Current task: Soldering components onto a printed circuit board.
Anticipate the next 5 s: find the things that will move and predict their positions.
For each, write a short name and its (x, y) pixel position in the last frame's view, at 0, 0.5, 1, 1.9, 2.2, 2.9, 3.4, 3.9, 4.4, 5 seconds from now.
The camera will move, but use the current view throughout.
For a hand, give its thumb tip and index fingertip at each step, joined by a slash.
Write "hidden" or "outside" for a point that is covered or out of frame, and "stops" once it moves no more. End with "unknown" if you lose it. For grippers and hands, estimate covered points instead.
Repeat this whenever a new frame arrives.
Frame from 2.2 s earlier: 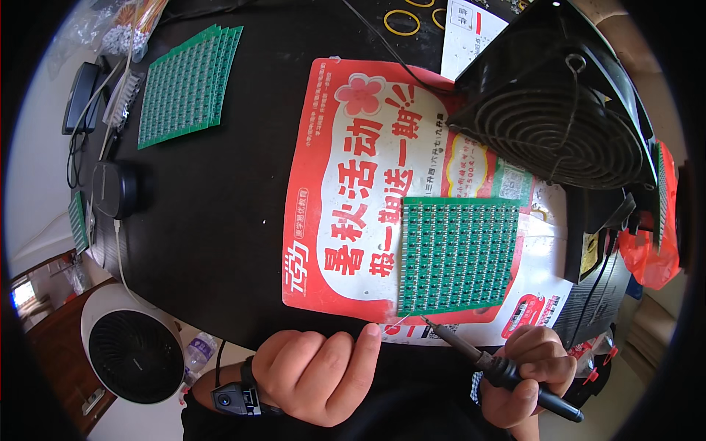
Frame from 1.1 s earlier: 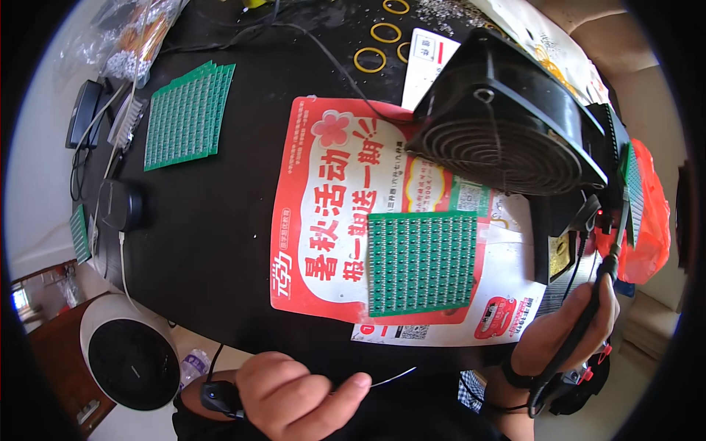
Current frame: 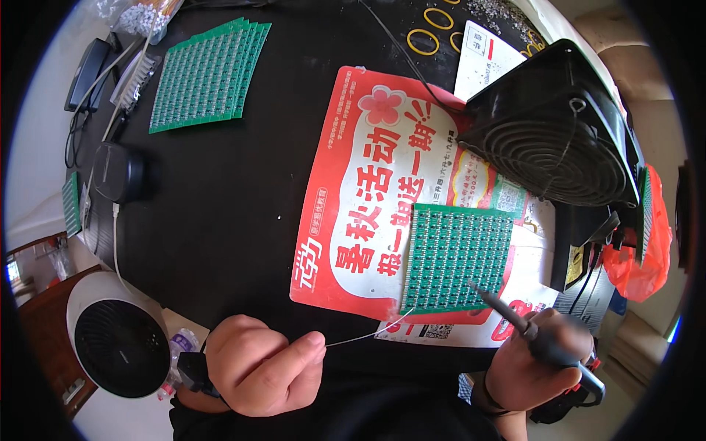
black soldering iron: (541, 340) (501, 352) (499, 349) (505, 340) (486, 314) (481, 309) (480, 308) (477, 312) stops
thin solder wire: (373, 334) (381, 332) (376, 320) (363, 288) (381, 262) (390, 255) (390, 255) (392, 258) stops
left hand: (310, 341)/(323, 338) (327, 344)/(332, 336) unknown
right hand: (570, 378)/(555, 345) (522, 364)/(527, 340) (518, 356)/(525, 339) (496, 369)/(527, 343) (479, 356)/(505, 314) (473, 346)/(500, 308) (473, 346)/(499, 306) (470, 352)/(496, 314) (467, 350)/(492, 315) (469, 349)/(498, 313)

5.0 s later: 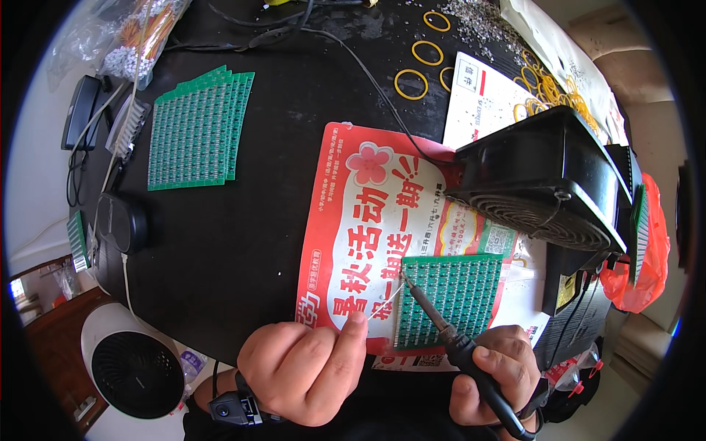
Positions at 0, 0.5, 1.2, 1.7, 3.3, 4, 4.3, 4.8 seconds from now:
black soldering iron: (460, 349) (459, 348) (463, 355) (467, 359) (463, 367) (462, 370) (464, 370) (475, 369)
thin solder wire: (385, 302) (385, 302) (388, 302) (394, 304) hidden (388, 319) (373, 331) (386, 324)
right hand: (455, 378)/(479, 350) (452, 379)/(475, 351) (452, 386)/(482, 357) (468, 385)/(487, 362) (465, 392)/(484, 367) (466, 396)/(484, 369) (469, 395)/(487, 369) (474, 397)/(500, 368)

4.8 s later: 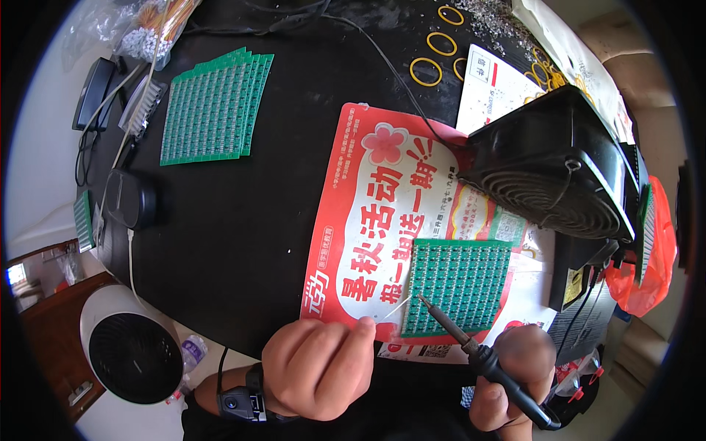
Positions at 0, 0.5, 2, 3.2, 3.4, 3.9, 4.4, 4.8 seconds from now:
black soldering iron: (483, 361) (474, 356) (474, 364) (481, 370) (472, 367) stops
thin solder wire: (395, 310) (391, 308) (395, 317) (404, 322) (396, 323) stops
left hand: (353, 333)/(364, 317) (358, 326)/(359, 324) (373, 340)/(370, 324) (374, 340)/(378, 328) (369, 340)/(375, 327) (366, 345)/(375, 331) (367, 346)/(370, 336) (369, 340)/(370, 333)
right hand: (481, 389)/(508, 361) (470, 386)/(496, 361) (480, 390)/(499, 361) (482, 395)/(502, 366) (480, 393)/(498, 365) (482, 396)/(500, 367) (485, 395)/(506, 365) (476, 395)/(495, 368)

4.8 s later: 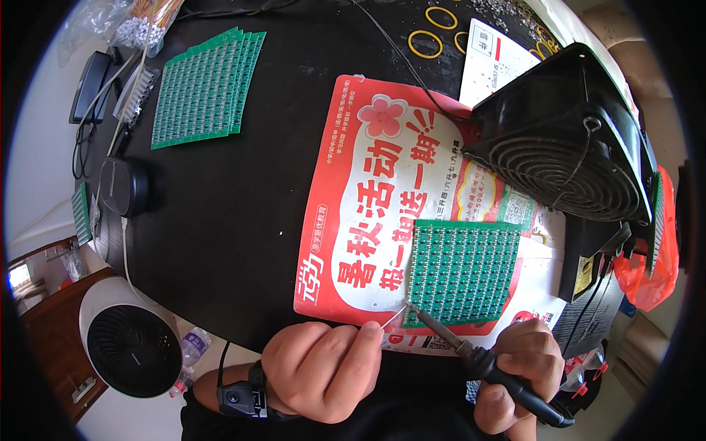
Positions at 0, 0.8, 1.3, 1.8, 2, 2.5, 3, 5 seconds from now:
left hand: (368, 331)/(369, 324) (370, 338)/(374, 322) (369, 339)/(373, 324) (372, 340)/(377, 326) (371, 339)/(376, 325) (374, 344)/(375, 327) (372, 338)/(376, 328) (372, 337)/(383, 328)

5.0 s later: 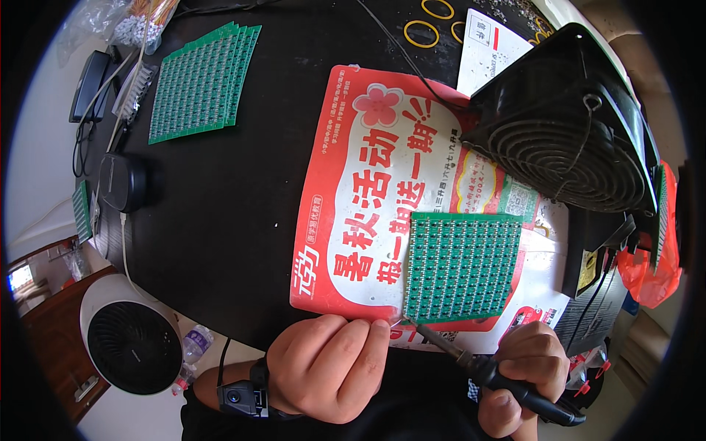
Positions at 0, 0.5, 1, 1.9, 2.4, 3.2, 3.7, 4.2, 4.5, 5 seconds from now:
black soldering iron: (483, 370) (482, 372) (479, 372) (489, 373) (488, 374) (499, 383) (495, 381) (581, 366) (636, 315) (619, 314)
thin solder wire: (398, 322) (400, 324) (395, 324) (397, 327) (391, 328) (397, 334) (392, 330) (343, 314) (347, 329) (375, 352)
left hand: (372, 333)/(382, 323) (372, 334)/(386, 322) (370, 335)/(376, 319) (372, 339)/(371, 326) (361, 343)/(369, 327) (367, 347)/(378, 329) (357, 345)/(370, 327) (311, 317)/(318, 313) (327, 330)/(324, 328) (341, 351)/(353, 352)
right hand: (496, 398)/(511, 368) (495, 400)/(511, 370) (492, 399)/(507, 370) (504, 402)/(516, 365) (503, 403)/(516, 368) (512, 406)/(524, 374) (504, 409)/(515, 377) (574, 401)/(602, 367) (615, 336)/(639, 325) (605, 333)/(624, 330)

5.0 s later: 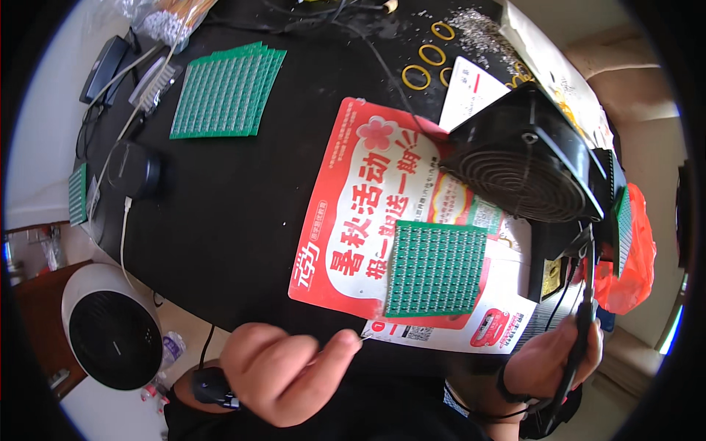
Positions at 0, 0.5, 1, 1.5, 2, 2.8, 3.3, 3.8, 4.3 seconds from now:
black soldering iron: (585, 314) (474, 356) (469, 352) (475, 353) (468, 348) (469, 347) (469, 352) stops
thin solder wire: (365, 337) (377, 316) (380, 314) (381, 310) (382, 308) (383, 302) (383, 310) stops
left hand: (334, 338)/(347, 334) (348, 329)/(356, 311) (355, 326)/(362, 315) (351, 321)/(362, 309) (352, 321)/(365, 307) (362, 315)/(366, 302) (362, 322)/(365, 307) unknown
right hand: (572, 331)/(592, 329) (494, 368)/(503, 345) (480, 365)/(494, 344) (491, 369)/(500, 345) (478, 363)/(493, 339) (477, 364)/(492, 340) stops

